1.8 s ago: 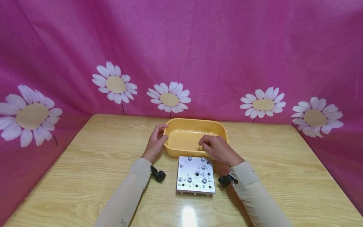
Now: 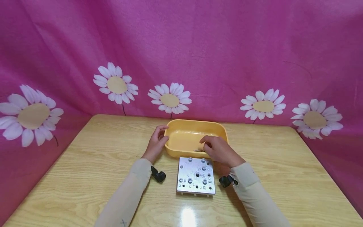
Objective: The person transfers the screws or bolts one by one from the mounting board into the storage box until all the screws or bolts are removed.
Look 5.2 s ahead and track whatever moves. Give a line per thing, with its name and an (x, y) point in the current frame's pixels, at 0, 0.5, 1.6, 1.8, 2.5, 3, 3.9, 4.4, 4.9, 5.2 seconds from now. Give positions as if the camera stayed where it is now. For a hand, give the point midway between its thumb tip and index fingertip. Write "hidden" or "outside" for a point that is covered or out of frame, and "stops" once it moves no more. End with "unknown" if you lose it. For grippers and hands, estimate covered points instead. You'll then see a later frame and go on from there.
right hand: (203, 143) (199, 144) (183, 178) (183, 177) (184, 177) (183, 177) (182, 175) (182, 174) stops

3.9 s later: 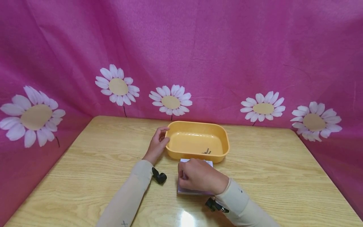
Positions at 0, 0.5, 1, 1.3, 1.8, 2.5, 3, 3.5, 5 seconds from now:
small metal screw: hidden hidden hidden hidden (185, 168) (191, 156) (192, 153) (194, 150) (201, 151)
right hand: (182, 176) (183, 176) (183, 175) (183, 173) (187, 167) (194, 156) (197, 149) (199, 144) (203, 144)

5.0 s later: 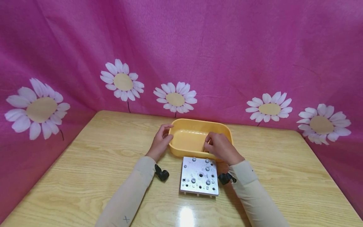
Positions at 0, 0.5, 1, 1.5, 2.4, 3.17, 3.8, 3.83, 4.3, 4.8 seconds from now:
right hand: (207, 143) (205, 143) (201, 147) (193, 155) (188, 164) (187, 165) (187, 164) stops

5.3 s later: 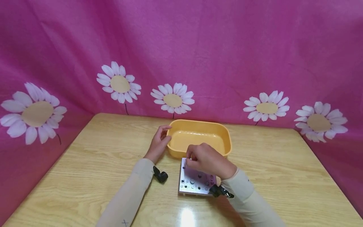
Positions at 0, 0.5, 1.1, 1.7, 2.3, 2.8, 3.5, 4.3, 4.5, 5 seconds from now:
small metal screw: (187, 161) (188, 158) (190, 155) (192, 150) (197, 143) (200, 142) (201, 148) stops
right hand: (189, 159) (192, 156) (194, 152) (197, 148) (201, 141) (205, 139) (205, 144) (204, 138) stops

